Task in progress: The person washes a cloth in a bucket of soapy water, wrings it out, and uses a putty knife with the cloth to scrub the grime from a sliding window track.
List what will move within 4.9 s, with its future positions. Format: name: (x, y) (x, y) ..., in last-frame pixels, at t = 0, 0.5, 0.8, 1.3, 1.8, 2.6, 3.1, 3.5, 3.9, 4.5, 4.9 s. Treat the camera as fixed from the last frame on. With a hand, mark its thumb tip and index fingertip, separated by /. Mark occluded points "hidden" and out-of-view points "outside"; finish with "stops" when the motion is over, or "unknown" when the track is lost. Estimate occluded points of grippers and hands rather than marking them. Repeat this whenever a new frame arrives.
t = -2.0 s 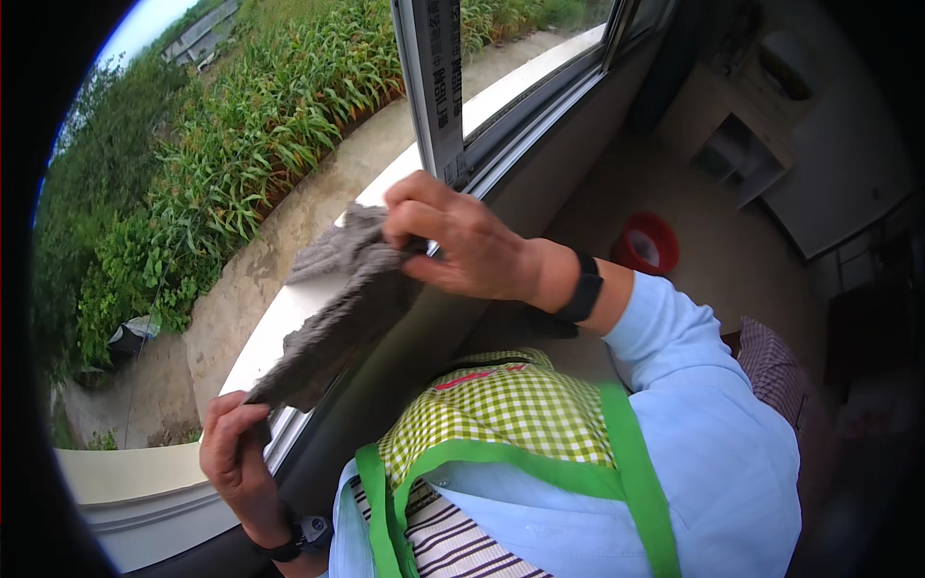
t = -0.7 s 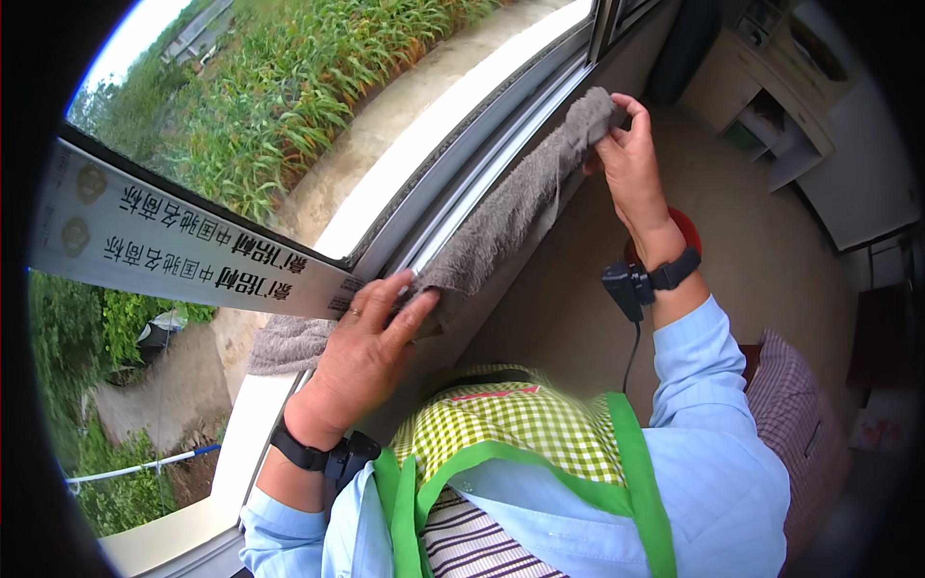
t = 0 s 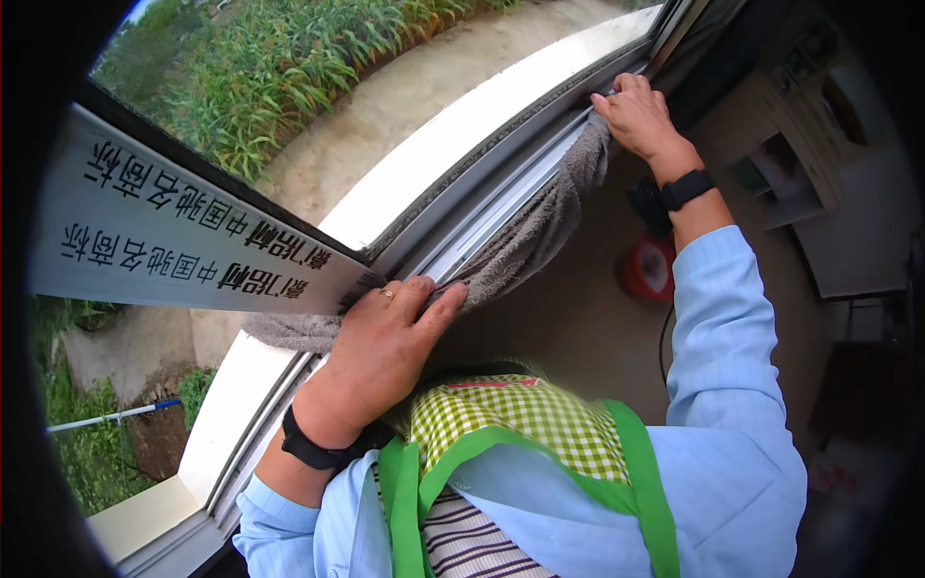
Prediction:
gray cloth: (509, 254) (490, 277) (468, 298) (417, 320) (338, 364) (440, 383) (565, 261) (565, 237) (517, 218) (481, 174) (481, 174)
left hand: (416, 327)/(458, 290) (391, 366)/(419, 332) (367, 389)/(393, 353) (286, 473)/(299, 427) (209, 456)/(199, 401) (276, 389)/(265, 354) (499, 239)/(515, 195) (509, 216)/(525, 173) (514, 209)/(510, 159) (533, 349)/(546, 356) (534, 345)/(548, 326)
right hand: (593, 99)/(610, 103) (599, 114)/(605, 110) (599, 120)/(603, 126) (592, 119)/(597, 124) (512, 195)/(548, 168) (629, 200)/(615, 179) (701, 74)/(700, 65) (686, 74)/(689, 58) (667, 74)/(662, 66) (640, 270)/(613, 254) (558, 326)/(529, 312)

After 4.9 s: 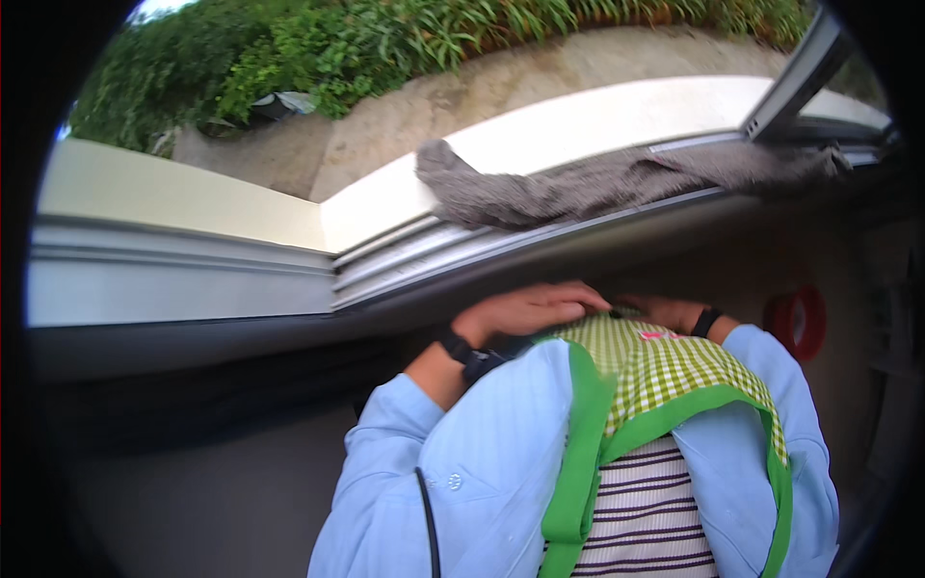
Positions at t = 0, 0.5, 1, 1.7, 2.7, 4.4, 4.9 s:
blue-handled putty knife: hidden hidden hidden hidden hidden (484, 294) (389, 264)
left hand: (584, 315)/(606, 311) (621, 303)/(622, 306) (628, 304)/(635, 297) (647, 290)/(660, 281) (702, 298)/(695, 301) (494, 297)/(533, 290) (491, 318)/(521, 316)
right hand: (620, 326)/(607, 302) (614, 273)/(601, 280) (666, 294)/(655, 291) (687, 310)/(680, 295) (694, 316)/(693, 282) unknown

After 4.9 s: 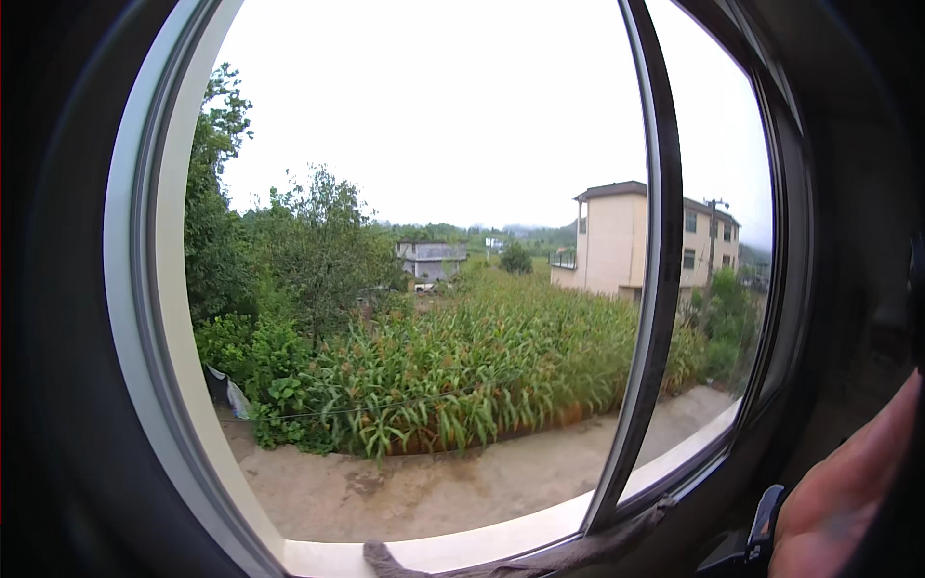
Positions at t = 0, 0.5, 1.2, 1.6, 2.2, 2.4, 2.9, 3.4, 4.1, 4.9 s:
gray cloth: (556, 561) (556, 561) (556, 561) (556, 561) (556, 561) (556, 561) (556, 561) (556, 561) (556, 561) (632, 528)
blue-handled putty knife: outside (281, 549) (283, 567) (284, 562) (278, 558) (281, 557) (298, 556) outside (592, 535) (629, 511)
left hand: outside (278, 540)/(285, 525) (284, 566)/(280, 547) (284, 552)/(282, 538) (275, 546)/(282, 537) (277, 545)/(284, 535) (298, 546)/(301, 533) outside (562, 553)/(598, 526) (608, 527)/(637, 504)

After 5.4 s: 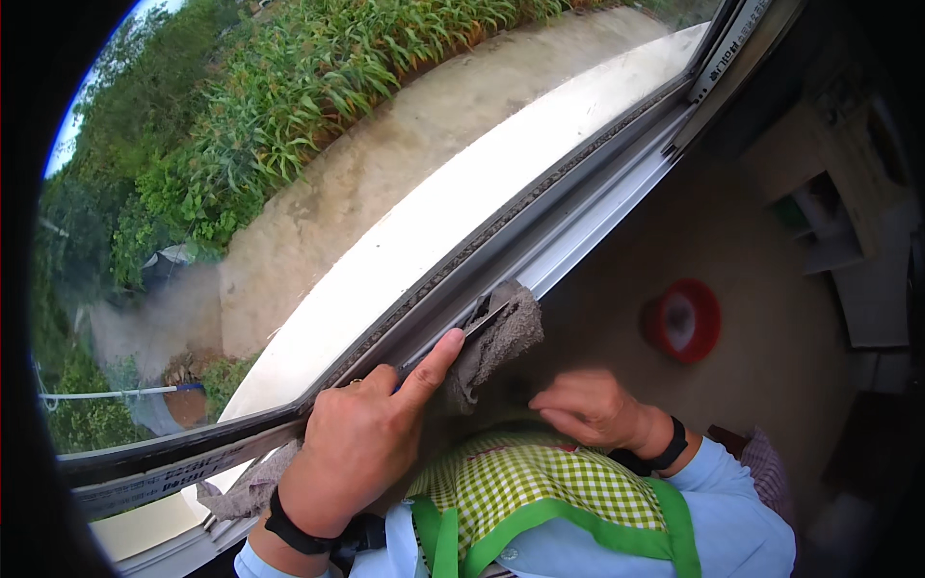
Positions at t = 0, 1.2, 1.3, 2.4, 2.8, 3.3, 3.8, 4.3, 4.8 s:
gray cloth: (484, 354) (451, 381) (456, 381) (296, 478) (261, 505) (257, 480) (246, 496) (242, 496) (227, 514)
blue-handled putty knife: (431, 351) (438, 376) (440, 384) (352, 437) (292, 491) (250, 528) (231, 540) (226, 533) (227, 549)
left hand: (401, 403)/(449, 339) (406, 431)/(398, 359) (418, 439)/(401, 371) (369, 425)/(369, 443) (308, 491)/(321, 491) (253, 537)/(269, 534) (230, 561)/(245, 558) (194, 574)/(201, 529) (229, 552)/(235, 554)
right hand: (545, 415)/(539, 406) (542, 323)/(538, 286) (550, 316)/(549, 278) (607, 381)/(603, 355) (535, 415)/(523, 390) (510, 416)/(492, 393) (499, 439)/(476, 416) (420, 455)/(397, 444) (319, 445)/(304, 443)

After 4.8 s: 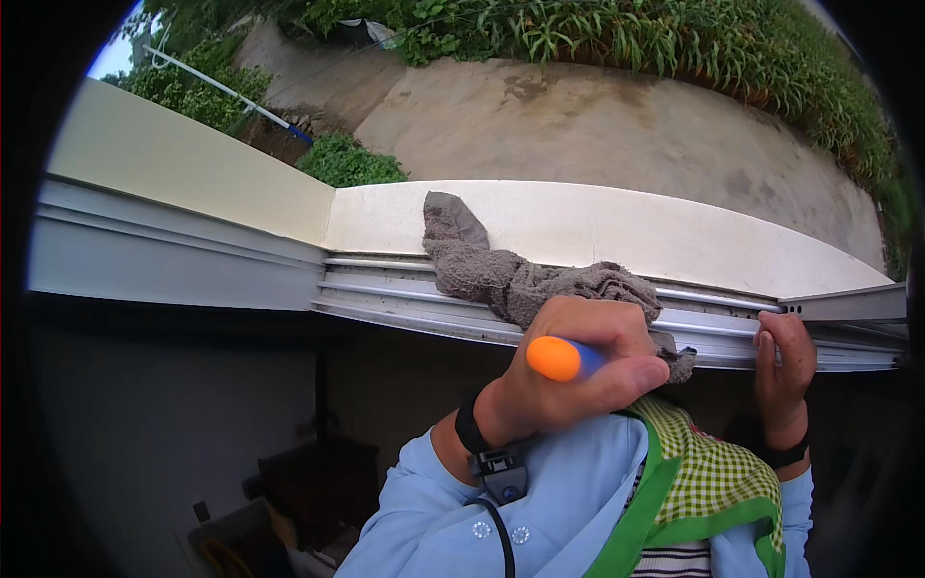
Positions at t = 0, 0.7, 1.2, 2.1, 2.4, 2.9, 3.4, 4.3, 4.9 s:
gray cloth: (542, 286) (448, 285) (446, 288) (364, 290) (429, 278) (445, 275) (443, 278) (407, 238) (408, 252)
blue-handled putty knife: (600, 355) (349, 326) (343, 309) (465, 321) (500, 323) (504, 329) (469, 322) (444, 265) (525, 259)
left hand: (655, 371)/(616, 374) (317, 323)/(317, 336) (244, 312)/(301, 248) (160, 390)/(113, 340) (192, 319)/(147, 293) (192, 308)/(148, 298) (257, 323)/(188, 315) (244, 298)/(180, 291) (217, 331)/(149, 324)
right hand: (766, 328)/(764, 316) (774, 329)/(769, 312) (756, 343)/(756, 326) (419, 308)/(421, 294) (549, 351)/(525, 308) (552, 355)/(506, 308) (527, 342)/(482, 307) (454, 301)/(442, 263) (547, 285)/(529, 246)

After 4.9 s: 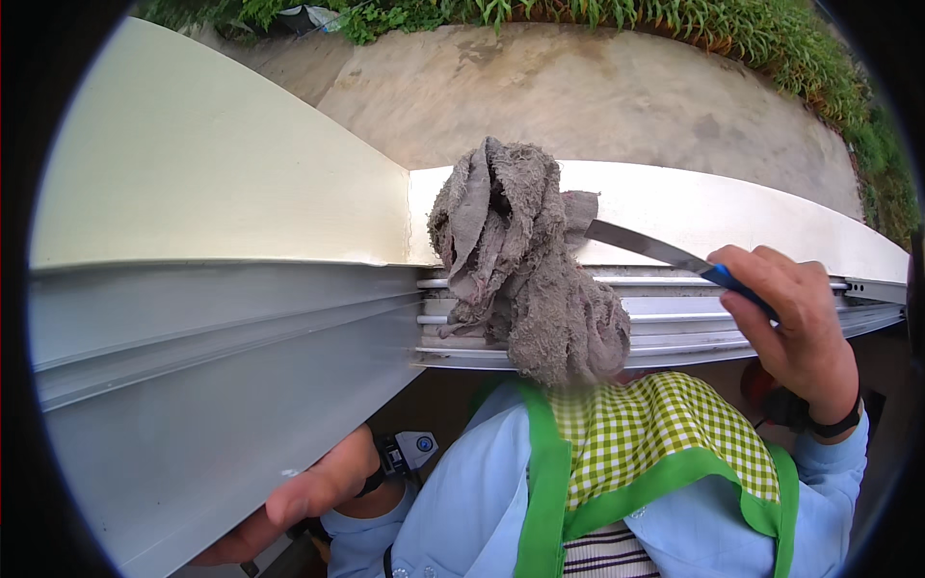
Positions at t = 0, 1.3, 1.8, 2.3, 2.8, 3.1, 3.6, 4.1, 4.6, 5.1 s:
gray cloth: (523, 260) (567, 242) (639, 213) (596, 224) (622, 229) (690, 259) (698, 252) (748, 261) (861, 298) (786, 294)
blue-handled putty knife: (705, 270) (584, 139) (739, 176) (758, 190) (778, 198) (794, 203) (815, 216) (843, 265) (821, 397) (827, 393)
left hand: (279, 509)/(135, 489) (552, 385)/(560, 385) (672, 273)/(663, 235) (713, 270)/(698, 237) (744, 256)/(735, 241) (736, 197)/(731, 203) (641, 112)/(569, 30) (770, 223)/(758, 241) (874, 288)/(880, 268) (775, 328)/(812, 288)
right hand: (729, 300)/(719, 257) (606, 211)/(595, 184) (718, 248)/(713, 231) (731, 243)/(721, 224) (757, 246)/(742, 235) (769, 250)/(758, 229) (791, 253)/(784, 236) (828, 288)/(822, 266) (809, 412)/(813, 391) (820, 402)/(827, 381)

